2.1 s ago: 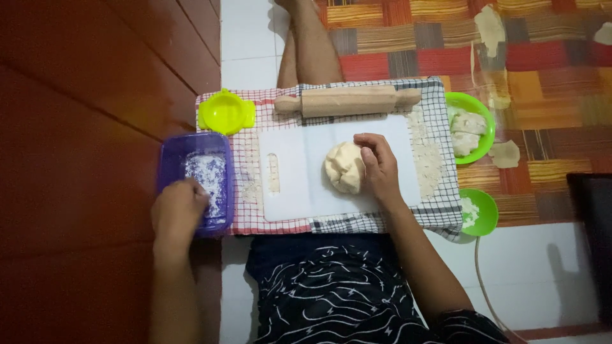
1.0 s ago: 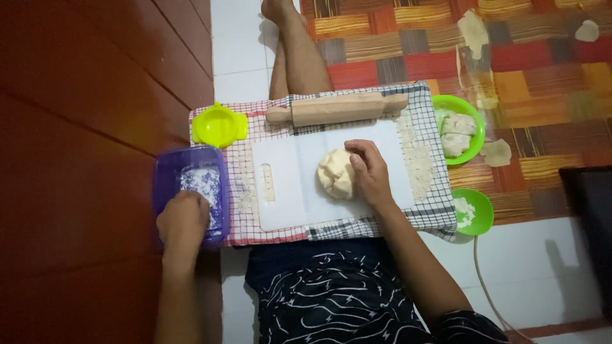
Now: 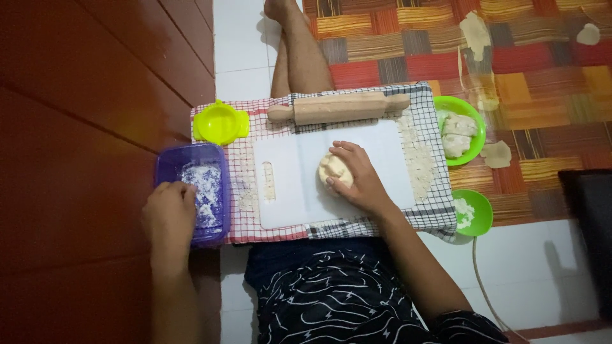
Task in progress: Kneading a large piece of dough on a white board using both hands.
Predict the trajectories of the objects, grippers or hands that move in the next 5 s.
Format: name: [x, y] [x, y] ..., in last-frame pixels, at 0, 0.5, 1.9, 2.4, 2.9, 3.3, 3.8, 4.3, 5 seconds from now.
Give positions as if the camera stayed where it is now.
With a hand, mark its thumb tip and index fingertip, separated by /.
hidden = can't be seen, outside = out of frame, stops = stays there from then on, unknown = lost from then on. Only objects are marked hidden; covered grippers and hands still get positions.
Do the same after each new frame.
large ball of pale dough: [338, 172] [337, 172] [331, 158] [330, 176] [319, 184] [323, 169] [329, 177] [335, 179] [337, 171]
left hand: [192, 190]/[189, 197] [206, 179]/[196, 208] [349, 166]/[331, 141] [297, 161]/[322, 154] [293, 166]/[321, 157] [293, 165]/[304, 147] [317, 157]/[323, 155] [322, 162]/[335, 155] [335, 150]/[335, 150]
right hand: [326, 180]/[329, 152] [326, 180]/[329, 152] [379, 144]/[366, 134] [362, 157]/[329, 140] [339, 165]/[314, 164] [365, 144]/[325, 135] [342, 153]/[319, 147] [336, 155]/[325, 163] [347, 147]/[337, 141]

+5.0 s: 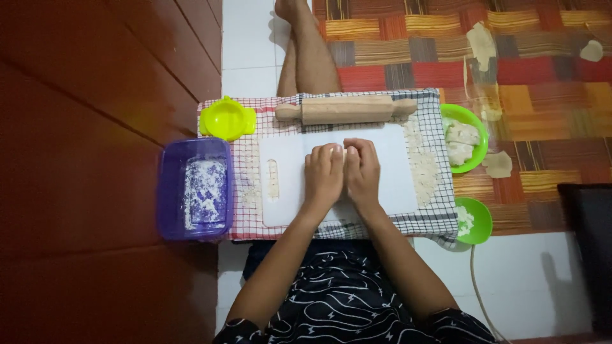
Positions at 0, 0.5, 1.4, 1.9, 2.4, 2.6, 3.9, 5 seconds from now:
left hand: [340, 149]/[339, 149] [324, 150]/[335, 129] [307, 142]/[326, 127] [303, 140]/[322, 127] [301, 142]/[322, 129] [317, 157]/[319, 148] [316, 259]/[306, 241] [332, 154]/[337, 158]
right hand: [353, 146]/[343, 140] [330, 156]/[329, 141] [321, 161]/[325, 145] [344, 147]/[345, 132] [327, 167]/[328, 163] [325, 163]/[326, 150] [297, 223]/[292, 212] [343, 153]/[341, 139]

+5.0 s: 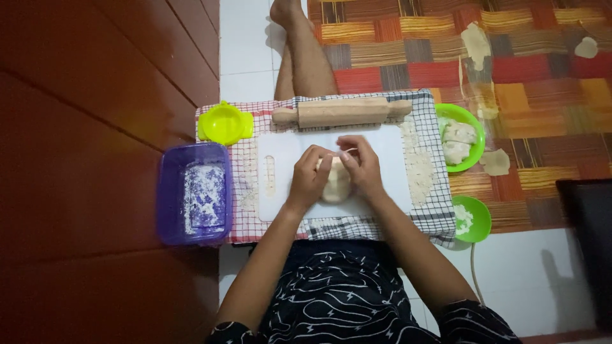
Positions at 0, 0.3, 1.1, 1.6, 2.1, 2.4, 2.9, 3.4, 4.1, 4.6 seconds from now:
large ball of pale dough: [335, 179] [335, 177] [326, 156] [332, 159] [324, 156] [325, 160] [323, 162] [330, 164] stops
left hand: [329, 155]/[334, 159] [324, 151]/[328, 157] [318, 156]/[319, 149] [334, 161]/[320, 134] [318, 156]/[311, 134] [323, 159]/[317, 133] [309, 152]/[312, 125] [323, 163]/[332, 144] [324, 168]/[336, 139] [329, 163]/[323, 137]
right hand: [340, 154]/[338, 140] [335, 186]/[331, 157] [329, 166]/[341, 121] [331, 163]/[335, 134] [343, 151]/[325, 142] [324, 166]/[320, 153] [326, 174]/[315, 156] [324, 169]/[322, 145] [318, 175]/[324, 142] [335, 172]/[328, 130]

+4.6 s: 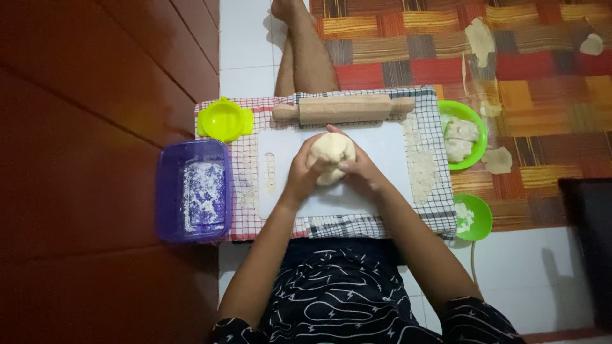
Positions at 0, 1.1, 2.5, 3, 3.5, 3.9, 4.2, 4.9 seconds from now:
left hand: [331, 159]/[325, 133] [322, 160]/[327, 135] [332, 151]/[327, 135] [315, 172]/[328, 134] [310, 151]/[332, 137] [323, 161]/[340, 143] [320, 161]/[334, 145] [335, 171]/[335, 135]
right hand: [337, 168]/[331, 126] [341, 153]/[321, 153] [327, 184]/[325, 160] [320, 173]/[325, 162] [321, 182]/[317, 160] [323, 171]/[321, 159] [325, 180]/[320, 163] [326, 179]/[327, 151]

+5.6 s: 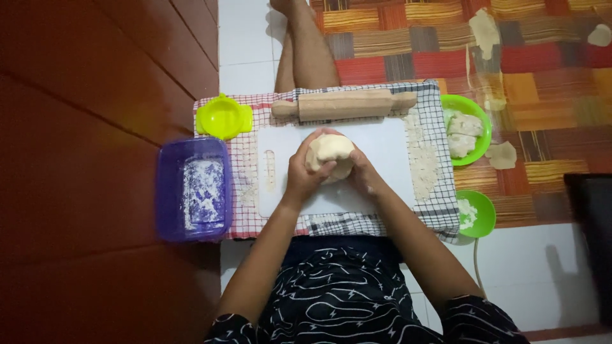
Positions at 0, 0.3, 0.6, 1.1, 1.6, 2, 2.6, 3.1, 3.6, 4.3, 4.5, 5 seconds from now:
left hand: [337, 166]/[320, 131] [345, 178]/[326, 144] [329, 165]/[317, 135] [326, 162]/[323, 132] [325, 169]/[326, 134] [316, 152]/[320, 132] [322, 156]/[319, 135] [350, 171]/[332, 135] [335, 177]/[312, 120] [341, 171]/[324, 133] [337, 170]/[318, 133] [333, 172]/[319, 133]
right hand: [353, 152]/[327, 127] [354, 149]/[328, 131] [339, 153]/[320, 156] [323, 171]/[325, 157] [324, 159]/[321, 160] [316, 172]/[309, 165] [324, 166]/[323, 159] [327, 169]/[324, 155] [326, 175]/[324, 154] [347, 153]/[338, 124] [353, 141]/[328, 134] [338, 151]/[318, 157]

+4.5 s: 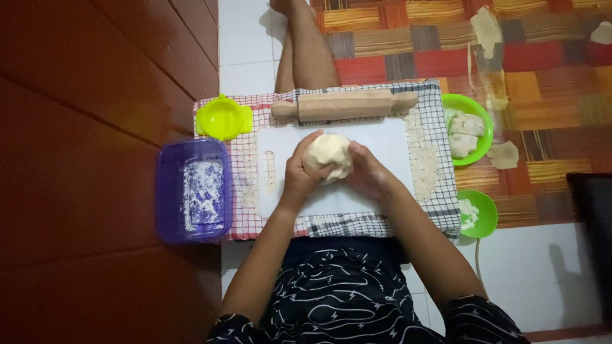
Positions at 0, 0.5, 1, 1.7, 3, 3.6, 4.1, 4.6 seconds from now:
large ball of pale dough: [328, 158] [322, 158] [325, 158] [326, 159] [320, 164] [335, 160] [342, 157] [329, 167]
left hand: [338, 169]/[319, 132] [334, 171]/[320, 133] [331, 169]/[318, 128] [329, 168]/[321, 126] [323, 168]/[318, 136] [328, 163]/[337, 134] [359, 169]/[342, 133] [298, 149]/[329, 132]
right hand: [354, 141]/[329, 134] [339, 151]/[319, 157] [332, 157]/[320, 158] [343, 152]/[319, 150] [352, 142]/[321, 142] [359, 136]/[324, 140] [358, 139]/[329, 147] [356, 143]/[326, 145]

